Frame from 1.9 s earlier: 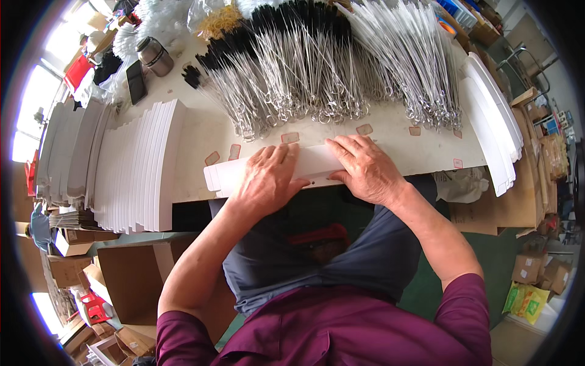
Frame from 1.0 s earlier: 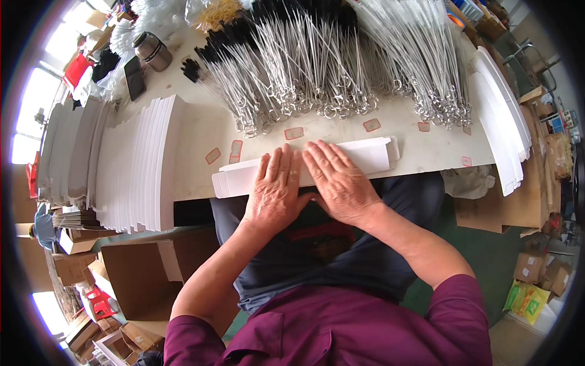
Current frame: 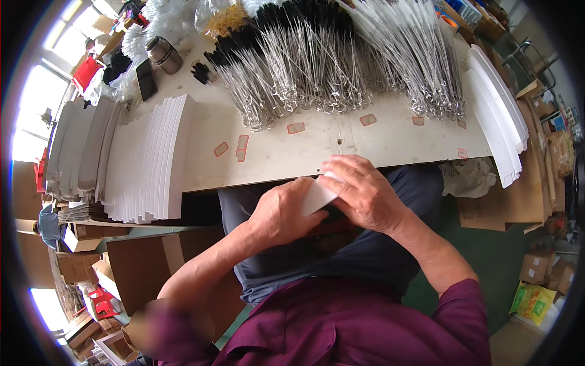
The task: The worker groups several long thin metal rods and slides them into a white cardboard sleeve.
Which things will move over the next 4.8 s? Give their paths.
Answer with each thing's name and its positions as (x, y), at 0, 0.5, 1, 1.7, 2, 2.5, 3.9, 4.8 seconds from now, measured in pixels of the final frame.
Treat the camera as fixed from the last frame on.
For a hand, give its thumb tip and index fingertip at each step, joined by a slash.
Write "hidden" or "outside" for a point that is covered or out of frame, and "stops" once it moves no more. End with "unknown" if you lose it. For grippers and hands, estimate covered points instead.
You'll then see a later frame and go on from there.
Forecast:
long white cardboard sleeve: (292, 212) (293, 220) (285, 233) (276, 247) (276, 248) (267, 249) (272, 243) (204, 156)
left hand: (320, 220)/(311, 188) (313, 224)/(297, 190) (318, 223)/(307, 188) (312, 225)/(298, 198) (311, 225)/(293, 190) (308, 230)/(297, 211) (305, 226)/(293, 204) (216, 114)/(200, 122)
right hand: (336, 197)/(327, 178) (324, 201)/(326, 189) (316, 211)/(319, 211) (310, 215)/(310, 198) (307, 210)/(303, 205) (312, 205)/(317, 210) (299, 222)/(301, 197) (330, 154)/(330, 150)

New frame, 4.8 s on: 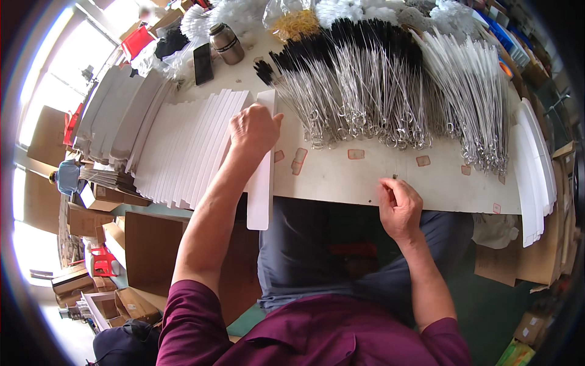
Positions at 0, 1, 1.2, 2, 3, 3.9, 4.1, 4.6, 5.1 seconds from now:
bunch of black-bristled wire brushes: hidden (295, 90) (293, 78) (312, 87) (319, 129) (424, 169) (439, 167) (478, 180) (482, 179)
left hand: (277, 118)/(259, 122) (313, 114)/(309, 118) (303, 110)/(304, 111) (330, 111)/(332, 111) (335, 159)/(338, 167) (373, 221)/(374, 224) (389, 231)/(388, 234) (424, 212)/(421, 218) (461, 161)/(461, 150)
right hand: (383, 186)/(384, 183) (383, 187)/(383, 186) (383, 188)/(383, 187) (336, 153)/(337, 144) (346, 198)/(347, 195) (436, 158)/(420, 156) (445, 161)/(431, 157) (484, 169)/(474, 164) (484, 173)/(472, 172)

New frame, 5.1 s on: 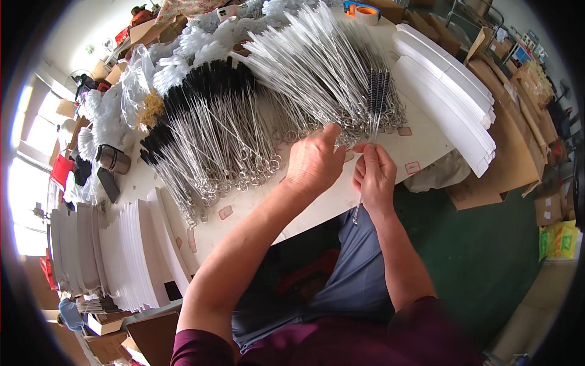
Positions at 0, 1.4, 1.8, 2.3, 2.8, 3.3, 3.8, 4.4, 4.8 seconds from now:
bunch of black-bristled wire brushes: (370, 151) (368, 149) (369, 150) (360, 120) (341, 102) (337, 103) (263, 224) (266, 239) (271, 240)
bunch of white-bristled wire brushes: hidden (320, 106) (316, 105) (291, 81) (272, 69) (216, 161) (242, 229) (254, 242) (258, 246)
left hand: (338, 147)/(332, 136) (344, 144)/(344, 152) (339, 142)/(339, 148) (319, 120)/(313, 129) (283, 93)/(278, 105) (116, 68)/(133, 91) (166, 154)/(173, 169) (192, 191)/(192, 199) (192, 210)/(189, 210)
right hand: (368, 144)/(354, 152) (366, 146)/(352, 153) (366, 146)/(352, 154) (355, 112)/(340, 125) (333, 88)/(322, 98) (328, 92)/(317, 103) (259, 207)/(254, 228) (269, 240)/(263, 253) (275, 244)/(268, 255)

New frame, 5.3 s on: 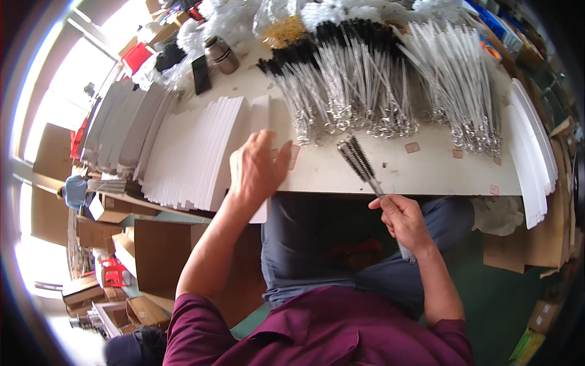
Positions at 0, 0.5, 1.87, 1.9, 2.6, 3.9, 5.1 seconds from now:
long white cardboard sleeve: (258, 151) (260, 155) (248, 146) (248, 146) (289, 176) (296, 237) (300, 239)
bunch of black-bristled wire brushes: (379, 193) (373, 198) (330, 218) (330, 217) hidden (329, 222) (323, 229)
bunch of white-bristled wire brushes: (377, 194) (370, 199) (341, 227) (341, 227) hidden (334, 221) (328, 229)
left hand: (291, 149)/(275, 142) (262, 154)/(254, 157) (250, 134)/(270, 130) (251, 135)/(271, 131) (323, 217)/(323, 219) (324, 235)/(319, 216) (327, 237)/(322, 217)
right hand: (382, 198)/(372, 210) (375, 203)/(367, 215) (352, 232)/(349, 247) (352, 231)/(349, 246) (342, 227)/(348, 206) (372, 192)/(361, 198) (362, 211)/(363, 209)

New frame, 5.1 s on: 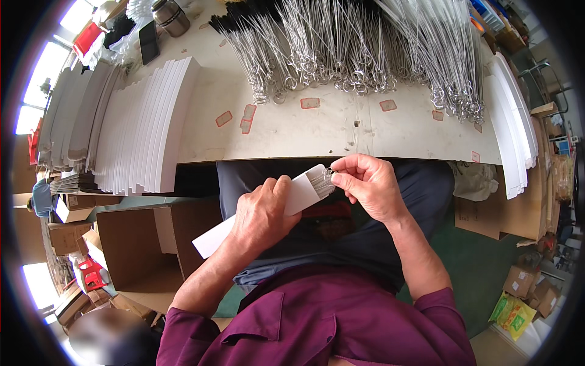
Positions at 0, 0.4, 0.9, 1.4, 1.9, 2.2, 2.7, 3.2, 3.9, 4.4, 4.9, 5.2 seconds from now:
long white cardboard sleeve: (263, 212) (265, 215) (266, 214) (275, 219) (279, 225) (279, 227) (269, 232) (268, 230) (268, 234) (275, 230) (282, 225) (279, 216)
left hand: (294, 208)/(286, 185) (299, 208)/(290, 188) (301, 211)/(289, 185) (309, 216)/(297, 172) (316, 217)/(312, 179) (318, 213)/(311, 185) (315, 211)/(302, 185) (313, 212)/(300, 191) (314, 219)/(302, 196) (310, 211)/(296, 189) (311, 209)/(297, 185) (280, 222)/(277, 209)
right hand: (333, 177)/(334, 174) (327, 181)/(330, 175) (323, 187)/(326, 182) (331, 189)/(329, 172) (324, 192)/(325, 180) (320, 196)/(320, 192) (311, 196)/(315, 196) (318, 190)/(320, 195) (315, 194)/(323, 203) (305, 206)/(308, 182) (307, 202)/(305, 179) (325, 165)/(320, 146)

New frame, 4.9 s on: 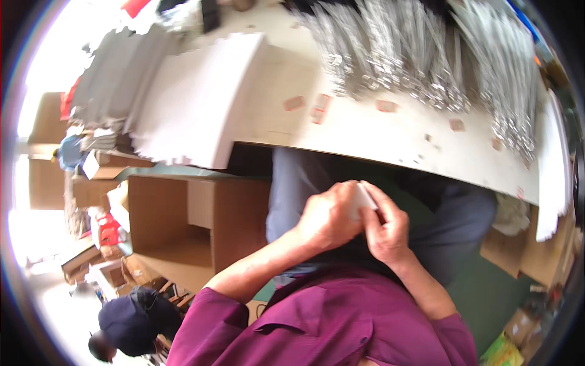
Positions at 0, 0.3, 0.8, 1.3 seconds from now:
long white cardboard sleeve: (334, 224) (333, 214) (197, 119) (140, 108)
left hand: (365, 213)/(356, 186) (334, 221)/(331, 207) (197, 134)/(192, 128) (140, 110)/(135, 105)
right hand: (364, 206)/(367, 182) (390, 173)/(387, 152) (411, 139)/(410, 137) (413, 142)/(413, 141)

